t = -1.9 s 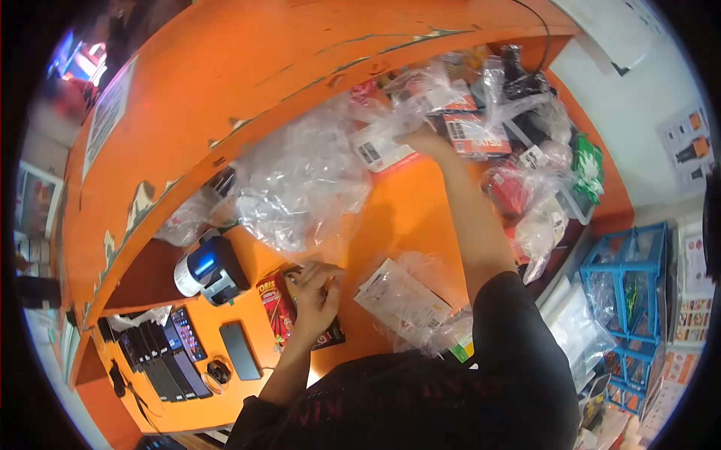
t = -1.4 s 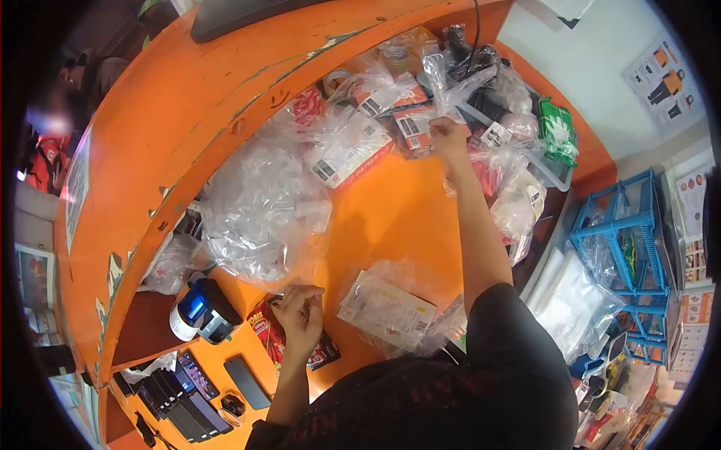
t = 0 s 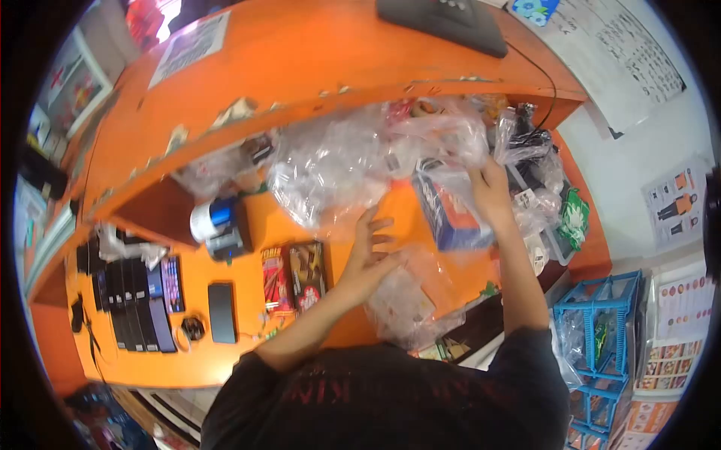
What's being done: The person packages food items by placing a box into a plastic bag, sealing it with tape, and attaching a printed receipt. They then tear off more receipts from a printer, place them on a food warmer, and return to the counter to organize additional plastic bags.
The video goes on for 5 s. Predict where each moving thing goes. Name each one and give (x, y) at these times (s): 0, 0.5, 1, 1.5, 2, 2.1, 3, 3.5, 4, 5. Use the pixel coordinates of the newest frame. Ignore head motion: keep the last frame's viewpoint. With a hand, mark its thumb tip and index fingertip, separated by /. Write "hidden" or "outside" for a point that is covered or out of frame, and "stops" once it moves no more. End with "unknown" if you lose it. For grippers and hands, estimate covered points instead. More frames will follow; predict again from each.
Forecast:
bagged blue and orange food box: (453, 206) (365, 327) (329, 359) (98, 143) (168, 25) (170, 23) hidden hidden hidden hidden
left hand: (400, 255)/(379, 210) (365, 345)/(305, 294) (319, 397)/(238, 298) (125, 153)/(61, 171) (195, 26)/(159, 27) (190, 35)/(162, 28) (470, 344)/(474, 328) outside/(522, 443) (519, 441)/(513, 438) (459, 423)/(468, 407)
right hand: (470, 166)/(471, 160) (434, 349)/(423, 326) (380, 376)/(373, 345) (358, 252)/(379, 124) (455, 249)/(456, 240) (465, 260)/(466, 253) (555, 417)/(563, 409) outside outside (607, 339)/(613, 334)

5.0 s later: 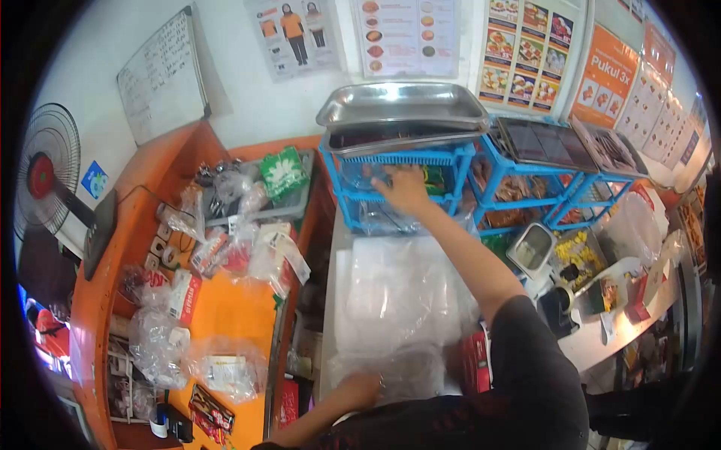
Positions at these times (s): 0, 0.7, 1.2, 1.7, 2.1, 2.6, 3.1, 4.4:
large red food box with receipt: (478, 360) (478, 360) (478, 360) (478, 360) (478, 360) (495, 365) (426, 390) (387, 390)
clear plastic carrier bag: (389, 373) (386, 376) (386, 376) (386, 382) (396, 378) (418, 385) (418, 385) (392, 377)
thin clear plastic gloves: (370, 174) (344, 223) (369, 284) (396, 375) hidden hidden hidden hidden
left hand: (379, 400)/(376, 379) (350, 227)/(357, 221) (352, 301)/(347, 270) (380, 387)/(388, 374) (388, 391)/(392, 367) (500, 340)/(495, 340) (388, 392)/(385, 380) (337, 376)/(331, 371)
right hand: (377, 183)/(385, 167) (385, 290)/(383, 281) (397, 291)/(393, 268) (397, 374)/(403, 369) (431, 424)/(438, 409) (505, 398)/(498, 390) (476, 404)/(457, 391) (464, 360)/(466, 364)

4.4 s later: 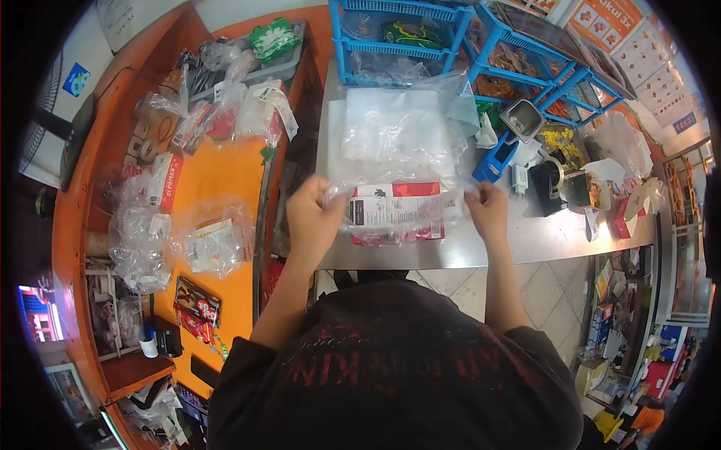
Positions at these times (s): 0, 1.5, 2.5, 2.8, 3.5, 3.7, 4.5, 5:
large red food box with receipt: (397, 213) (376, 244) (402, 243) (393, 229) (378, 199) (379, 213) (398, 227) (396, 222)
clear plastic carrier bag: (397, 209) (376, 244) (388, 223) (385, 217) (395, 183) (380, 204) (403, 229) (398, 233)
left hand: (340, 198)/(334, 192) (369, 270)/(346, 200) (407, 251)/(417, 246) (404, 216)/(399, 209) (402, 159)/(385, 159) (387, 207)/(380, 205) (400, 227)/(406, 223) (401, 233)/(409, 223)
right hand: (470, 192)/(471, 200) (380, 239)/(379, 234) (354, 171)/(360, 171) (466, 206)/(475, 193) (490, 158)/(481, 163) (530, 116)/(529, 115) (520, 112)/(519, 110) (434, 217)/(435, 208)

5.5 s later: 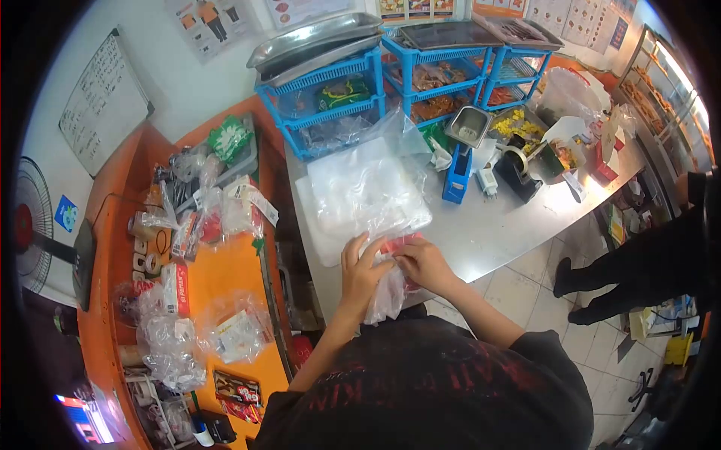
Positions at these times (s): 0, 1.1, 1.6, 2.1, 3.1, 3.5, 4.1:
clear plastic carrier bag: (389, 276) (379, 264) (380, 267) (387, 279) (396, 277) (399, 278) (398, 271)
left hand: (385, 264)/(388, 255) (386, 266)/(386, 261) (385, 265)/(386, 262) (389, 282)/(391, 271) (393, 293)/(393, 277) (393, 294)/(391, 276) (403, 277)/(398, 265)
right hand: (402, 258)/(397, 253) (393, 283)/(392, 272) (396, 271)/(396, 273) (398, 269)/(398, 266) (406, 274)/(402, 268) (407, 264)/(408, 262) (407, 259)/(406, 258)

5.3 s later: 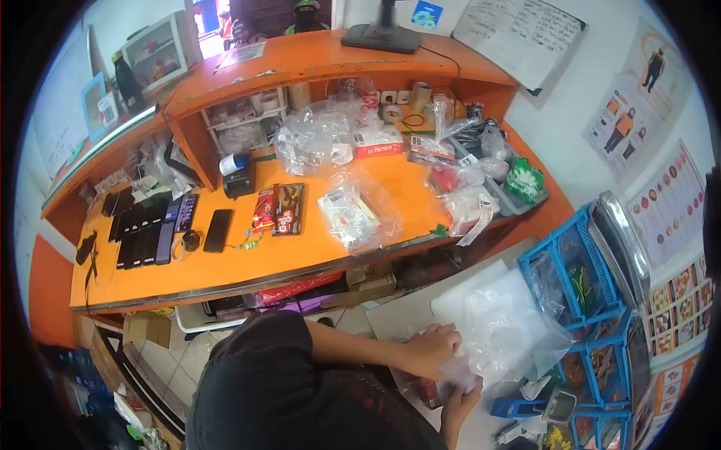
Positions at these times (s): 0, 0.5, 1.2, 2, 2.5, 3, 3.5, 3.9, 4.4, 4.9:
large red food box with receipt: (434, 369) (439, 356) (365, 186) (289, 42) stops
clear plastic carrier bag: (442, 369) (441, 356) (367, 175) (288, 37) stops
long printed receipt: (230, 164) (230, 164) (226, 154) (214, 149) (256, 177) (241, 65) (242, 64) (270, 164) (287, 127) (283, 123)
short printed receipt: hidden hidden hidden hidden hidden (246, 112) (228, 217) (363, 148) hidden hidden
left hand: (448, 366)/(452, 359) (298, 203)/(284, 193) (231, 169)/(229, 161) (223, 163)/(227, 165) (249, 162)/(261, 161) (247, 56)/(245, 54) (243, 55)/(243, 54) (276, 171)/(287, 165) (280, 142)/(286, 138) (272, 141)/(277, 135)
right hand: (458, 381)/(462, 379) (455, 369)/(464, 368) (367, 117)/(386, 122) (243, 100)/(242, 92) (270, 200)/(271, 199) (248, 117)/(249, 120) (220, 211)/(225, 213) (357, 132)/(369, 135) (300, 125)/(299, 129) (302, 105)/(303, 102)

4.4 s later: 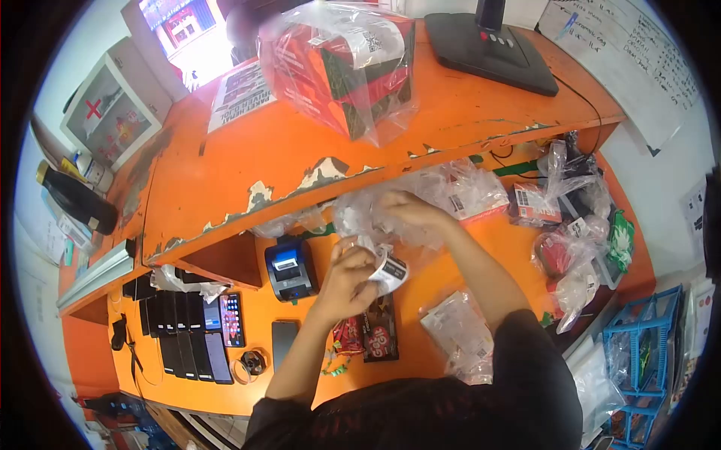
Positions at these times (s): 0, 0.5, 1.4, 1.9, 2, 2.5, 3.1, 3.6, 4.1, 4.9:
small bagged orange food box: (536, 205) (536, 205) (536, 205) (536, 205) (536, 205) (536, 205) (536, 205) (531, 207) (524, 206) (206, 207)
long printed receipt: (386, 271) (382, 276) (346, 287) (267, 355) (285, 381) (296, 410) (290, 332) (339, 314) (340, 314) (154, 341)
large crumpled clear plastic bag bundle: (389, 216) (385, 223) (394, 210) (402, 223) stops
left hand: (373, 288)/(380, 275) (363, 295)/(367, 280) (368, 288)/(365, 272) (328, 303)/(333, 290) (340, 320)/(346, 308) (297, 341)/(313, 314) (328, 293)/(341, 284) (324, 301)/(326, 294) (323, 304)/(323, 296) (184, 297)/(162, 260)
right hand: (382, 216)/(378, 218) (372, 165)/(369, 153) (385, 227)/(388, 212) (419, 277)/(409, 249) (391, 328)/(378, 306) (375, 389)/(375, 385) (508, 265)/(507, 258) (541, 220)/(543, 220) (546, 193)/(549, 193) (164, 186)/(155, 166)

